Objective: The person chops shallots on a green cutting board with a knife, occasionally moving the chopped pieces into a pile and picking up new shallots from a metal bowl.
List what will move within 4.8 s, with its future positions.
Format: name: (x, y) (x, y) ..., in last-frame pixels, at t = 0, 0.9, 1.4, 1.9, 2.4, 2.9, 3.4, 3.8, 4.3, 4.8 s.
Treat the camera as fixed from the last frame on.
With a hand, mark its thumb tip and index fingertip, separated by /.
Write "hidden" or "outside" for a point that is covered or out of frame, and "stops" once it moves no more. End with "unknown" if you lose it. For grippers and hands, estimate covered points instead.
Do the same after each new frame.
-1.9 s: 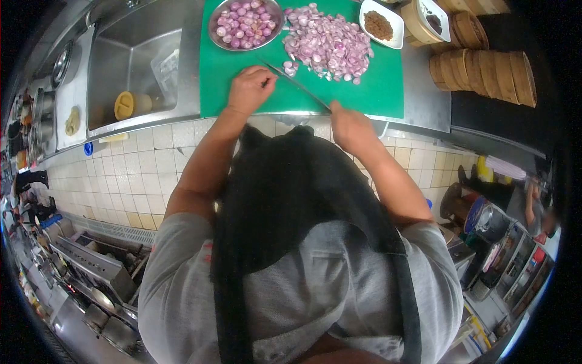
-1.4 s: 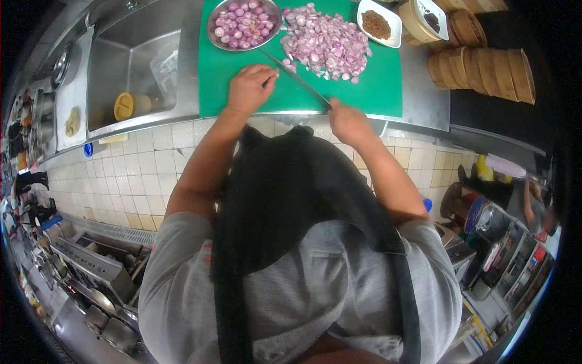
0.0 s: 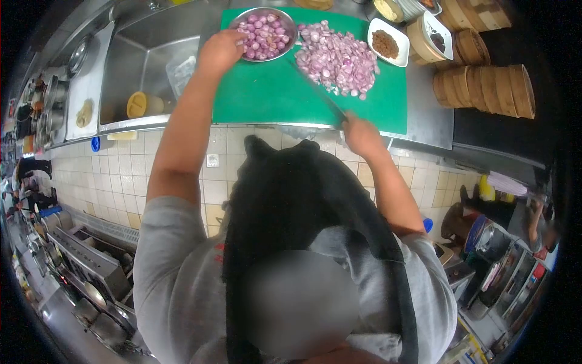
kitchen knife: (323, 95) (324, 97) (309, 105) (305, 103) (302, 102) (310, 97) (306, 100) (304, 102) (303, 102) (314, 97)
peeled shallot: (244, 43) (280, 90) (279, 87) (278, 87) (278, 87) (282, 87) stops
left hand: (239, 45)/(246, 35) (277, 94)/(278, 89) (275, 89)/(276, 87) (275, 89)/(276, 87) (274, 91)/(274, 89) (280, 89)/(280, 87) (278, 90)/(278, 89) (279, 90)/(278, 89) (279, 90)/(278, 89) (282, 89)/(282, 87)
right hand: (345, 125)/(347, 118) (345, 127)/(346, 122) (345, 135)/(341, 126) (336, 130)/(332, 123) (337, 129)/(333, 124) (338, 124)/(341, 120) (340, 125)/(336, 119) (338, 126)/(335, 122) (333, 127)/(334, 123) (339, 124)/(342, 120)

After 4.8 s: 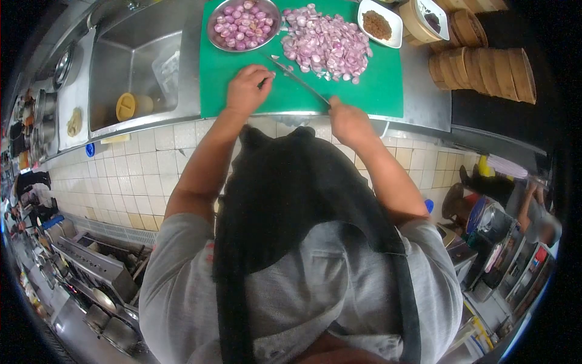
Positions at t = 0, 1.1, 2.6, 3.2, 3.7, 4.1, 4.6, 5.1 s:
kitchen knife: (304, 84) (312, 83) (347, 103) (339, 104) (301, 92) (297, 92) (288, 88) (298, 84)
peeled shallot: hidden hidden hidden (263, 59) (266, 79) (265, 79) (265, 77) (270, 76)
left hand: (270, 78)/(270, 76) (243, 80)/(242, 75) (252, 10)/outside (265, 64)/(262, 58) (263, 84)/(264, 80) (262, 82)/(263, 79) (262, 83)/(262, 80) (265, 81)/(265, 77)
right hand: (332, 111)/(335, 107) (340, 107)/(340, 101) (380, 142)/(386, 133) (370, 141)/(376, 133) (339, 116)/(336, 108) (335, 115)/(330, 108) (325, 114)/(321, 106) (327, 108)/(328, 102)

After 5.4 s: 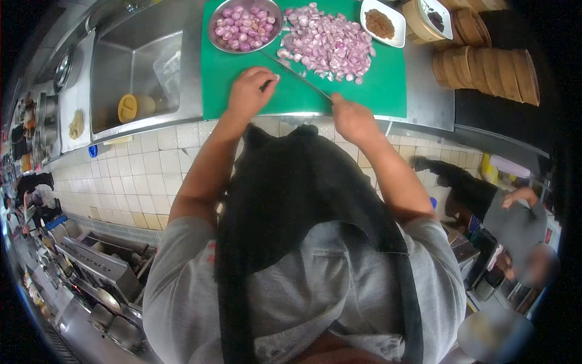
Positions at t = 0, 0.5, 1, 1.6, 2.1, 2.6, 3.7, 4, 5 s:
right hand: (339, 108)/(338, 103) (339, 117)/(336, 112) (336, 115)/(333, 109) (334, 116)/(333, 109) (334, 113)/(336, 108) (336, 116)/(336, 112) (335, 115)/(332, 111) (333, 114)/(331, 110) (334, 117)/(334, 114)

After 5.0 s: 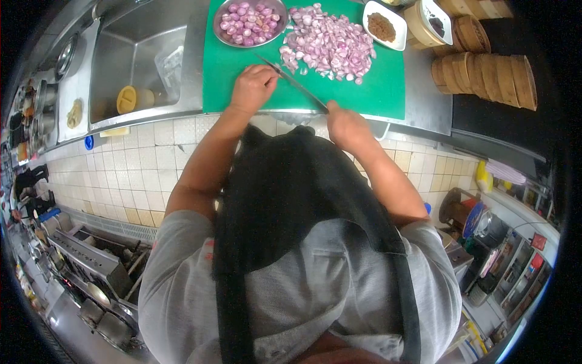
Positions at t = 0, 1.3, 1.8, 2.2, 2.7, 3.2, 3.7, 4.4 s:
kitchen knife: (299, 86) (333, 71) (385, 74) (392, 96) (335, 109) (330, 110) (326, 103) (306, 92)
peeled shallot: hidden hidden hidden hidden hidden (262, 1) (264, 76) (262, 74)
left hand: (274, 76)/(274, 76) (293, 81)/(290, 53) (336, 74)/(340, 42) (254, 14)/(257, 6) (249, 4)/(244, 1) (265, 4)/outside (265, 78)/(258, 71) (259, 76)/(259, 72)
right hand: (333, 115)/(333, 112) (366, 96)/(369, 87) (422, 115)/(426, 101) (409, 143)/(415, 135) (367, 149)/(373, 139) (358, 145)/(364, 138) (351, 131)/(352, 125) (339, 121)/(341, 115)

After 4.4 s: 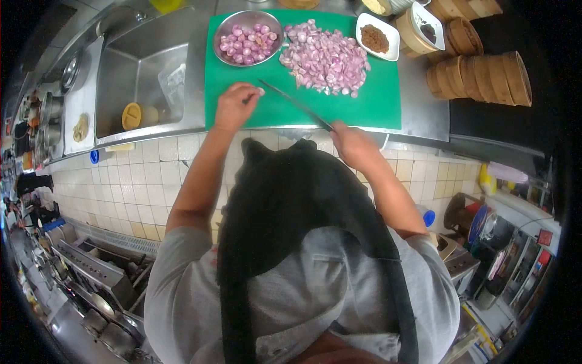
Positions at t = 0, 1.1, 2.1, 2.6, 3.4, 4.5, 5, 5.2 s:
kitchen knife: (303, 108) (285, 103) (289, 102) (286, 102) (292, 101) (289, 100) stops
right hand: (336, 135)/(337, 129) (320, 125)/(317, 121) (325, 127)/(321, 120) (323, 125)/(318, 119) (323, 122)/(322, 117) (323, 124)/(320, 119) stops

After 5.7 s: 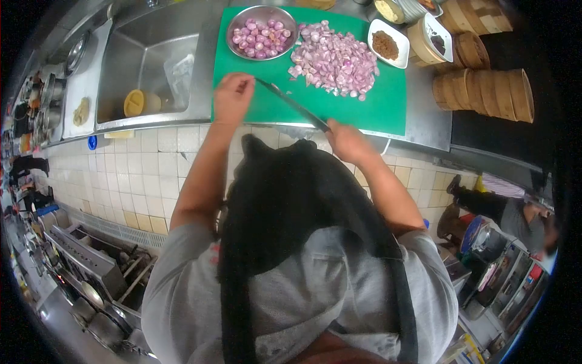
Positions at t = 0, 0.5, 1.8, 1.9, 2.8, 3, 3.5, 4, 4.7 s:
kitchen knife: (298, 107) (325, 88) (308, 99) (306, 98) (314, 105) (318, 110) (312, 107) (311, 107) (307, 106)
left hand: (251, 81)/(251, 77) (257, 43)/(256, 36) (279, 98)/(275, 95) (278, 97)/(277, 94) (287, 98)/(288, 96) stops
right hand: (330, 134)/(331, 126) (347, 123)/(351, 118) (335, 128)/(339, 124) (333, 129)/(336, 125) (347, 133)/(344, 127) (351, 137)/(348, 130) (344, 133)/(341, 127) stops

